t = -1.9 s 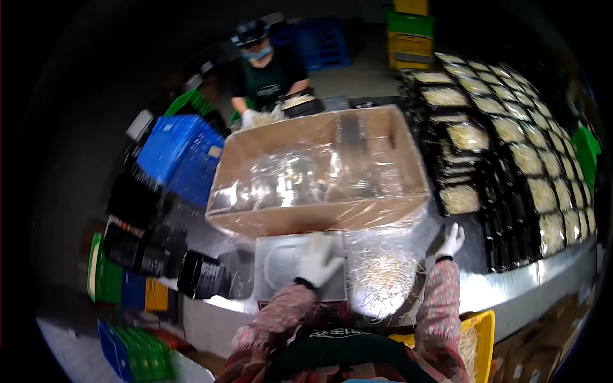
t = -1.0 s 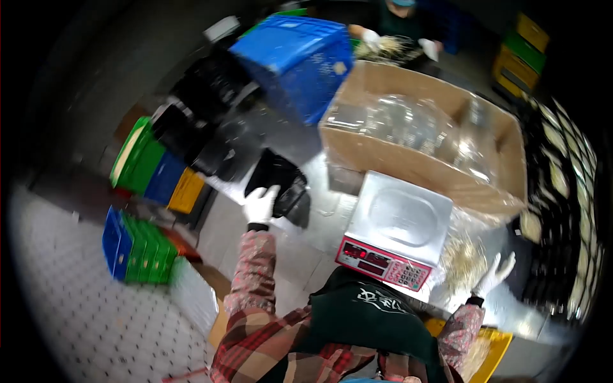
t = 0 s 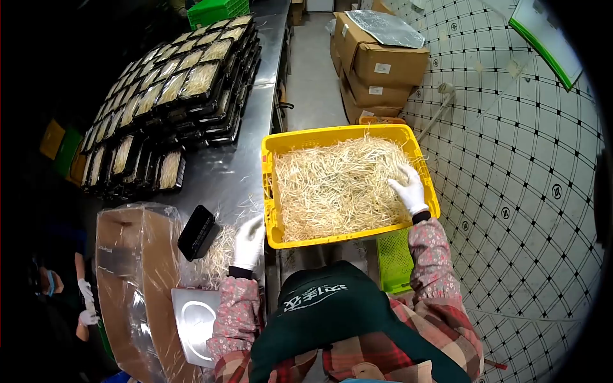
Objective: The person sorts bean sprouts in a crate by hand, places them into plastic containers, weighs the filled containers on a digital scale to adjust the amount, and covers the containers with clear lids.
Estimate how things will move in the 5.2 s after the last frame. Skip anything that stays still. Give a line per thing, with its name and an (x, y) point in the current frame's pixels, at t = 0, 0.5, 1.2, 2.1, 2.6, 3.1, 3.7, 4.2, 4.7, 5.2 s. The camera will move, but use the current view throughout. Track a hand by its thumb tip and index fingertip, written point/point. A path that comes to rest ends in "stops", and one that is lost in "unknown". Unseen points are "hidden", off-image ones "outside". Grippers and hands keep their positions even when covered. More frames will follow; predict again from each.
left hand: (263, 230)/(261, 219) (358, 211)/(349, 204) (324, 185)/(332, 186) (300, 197)/(291, 191) (293, 202)/(294, 199) (293, 205)/(289, 218) (291, 205)/(291, 208) (298, 198)/(293, 208) (296, 201)/(295, 205) (324, 207)/(328, 216)
right hand: (389, 182)/(400, 166) (380, 176)/(383, 161) (332, 188)/(330, 174) (342, 176)/(343, 164) (309, 206)/(311, 188) (287, 173)/(298, 147) (337, 149)/(332, 127) (321, 188)/(327, 166) (340, 177)/(342, 168) (328, 162)/(328, 142)

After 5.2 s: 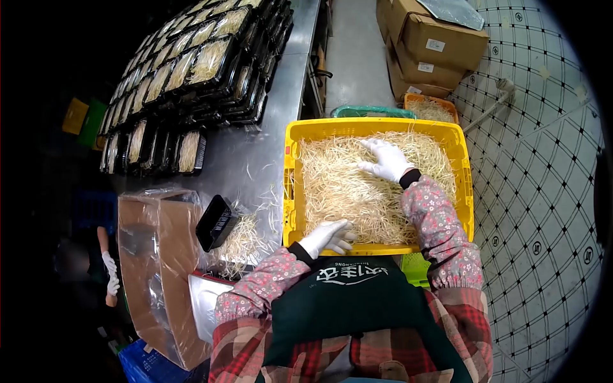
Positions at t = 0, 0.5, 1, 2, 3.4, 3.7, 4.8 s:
black plastic container: (216, 223) (216, 223) (216, 223) (216, 223) (214, 222) (221, 223) (202, 317)
bunch of bean sprouts: hidden (350, 223) (349, 205) (345, 169) (335, 188) (337, 187) (205, 312)
left hand: (346, 221)/(351, 226) (341, 248)/(339, 208) (341, 229)/(339, 181) (332, 205)/(350, 185) (207, 237)/(207, 245) (212, 242)/(211, 245) (202, 319)/(186, 315)
right hand: (360, 166)/(364, 140) (364, 245)/(363, 202) (366, 222)/(359, 178) (357, 182)/(362, 152) (350, 204)/(347, 165) (350, 203)/(344, 161) (213, 327)/(194, 318)

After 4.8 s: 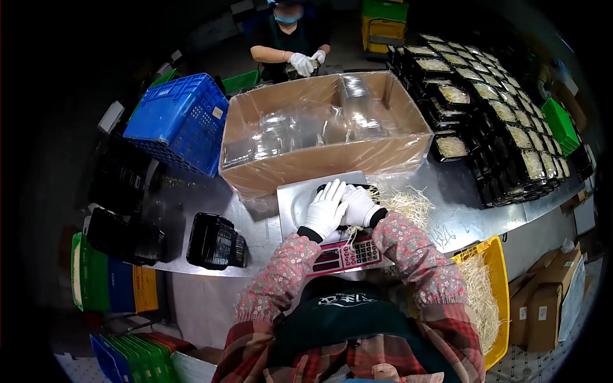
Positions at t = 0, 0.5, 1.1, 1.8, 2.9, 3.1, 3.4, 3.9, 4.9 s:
left hand: (345, 205)/(342, 183) (344, 201)/(342, 185) (315, 192)/(312, 176) (250, 213)/(252, 201) (362, 219)/(352, 183) (362, 210)/(353, 185) (359, 215)/(346, 179) (329, 220)/(315, 184) (359, 213)/(354, 181)
right hand: (335, 217)/(336, 193) (374, 197)/(372, 190) (415, 197)/(416, 192) (387, 238)/(390, 233) (379, 212)/(375, 173) (376, 200)/(378, 197) (401, 172)/(404, 170) (372, 198)/(366, 174) (334, 260)/(326, 254)

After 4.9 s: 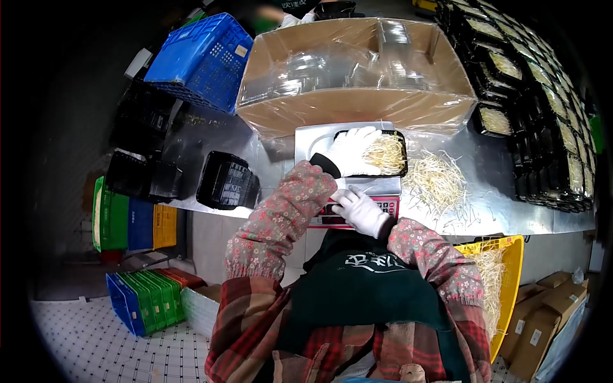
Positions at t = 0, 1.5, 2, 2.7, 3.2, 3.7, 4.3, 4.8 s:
black plastic container: (372, 153) (372, 153) (372, 153) (370, 155) (368, 159) (369, 154) (368, 155) (459, 179)
clear plastic lid: hidden hidden (398, 55) (370, 154) (368, 158) (369, 152) (369, 153) (460, 178)
bunch of bean sprouts: (375, 153) (375, 153) (375, 153) (371, 156) (368, 160) (368, 154) (368, 155) (460, 179)
left hand: (378, 170)/(378, 132) (366, 146)/(365, 127) (271, 105)/(316, 105) (340, 135)/(336, 132) (338, 142)/(338, 138) (342, 173)/(340, 170) (364, 174)/(376, 183) (380, 143)/(368, 117)
right hand: (344, 217)/(336, 209) (405, 68)/(406, 53) (415, 63)/(408, 61) (395, 133)/(396, 129) (397, 137)/(396, 138) (402, 163)/(408, 166) (360, 141)/(362, 121) (478, 179)/(476, 176)

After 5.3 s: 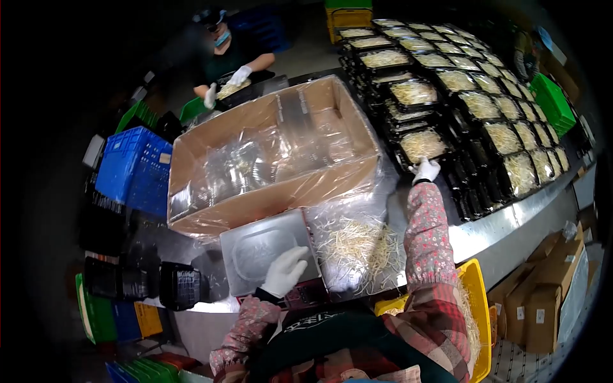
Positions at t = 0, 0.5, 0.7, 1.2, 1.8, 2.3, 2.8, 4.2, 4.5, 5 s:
black plastic container: (179, 285) (171, 282) (169, 284) (304, 223) (368, 226) stops
left hand: (305, 266)/(304, 249) (183, 294)/(177, 293) (175, 293)/(172, 297) (301, 254)/(302, 246) (398, 330)/(415, 316) (402, 377)/(428, 372) outside/(440, 382) (411, 321)/(429, 323) (422, 316)/(412, 297) (437, 291)/(442, 268)
right hand: (422, 155)/(428, 157) (400, 194)/(398, 188) (328, 230)/(326, 221) (327, 293)/(337, 276) outside outside/(432, 380) outside (441, 354)/(449, 350) (426, 340)/(447, 342) (436, 356)/(447, 358)

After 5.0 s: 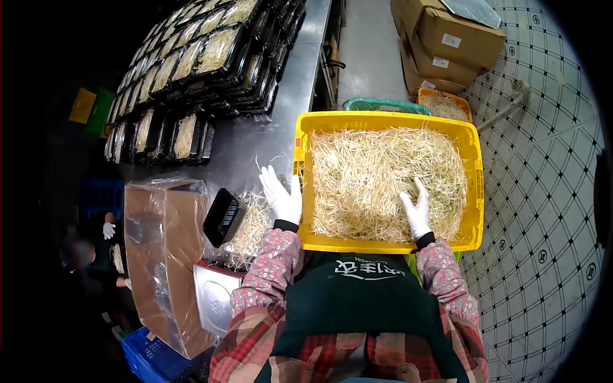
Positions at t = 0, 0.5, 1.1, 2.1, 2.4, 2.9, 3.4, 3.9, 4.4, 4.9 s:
bunch of bean sprouts: hidden hidden hidden hidden hidden hidden (373, 198) (368, 200) (365, 182) (366, 167)
left hand: (296, 179)/(270, 167) (344, 158)/(318, 156) (310, 204)/(326, 204) (319, 201)/(328, 200) (340, 188)/(336, 189) (344, 195)/(344, 188) (354, 195)/(365, 196) (353, 214)/(363, 173) (351, 200)/(343, 180) (348, 208)/(368, 184)
right hand: (401, 195)/(416, 179) (368, 193)/(393, 176) (331, 150)/(354, 125) (370, 178)/(377, 148) (349, 193)/(355, 180) (399, 185)/(409, 170) (366, 165)/(369, 143) (384, 215)/(372, 177) (389, 181)/(380, 156) (375, 186)/(387, 148)

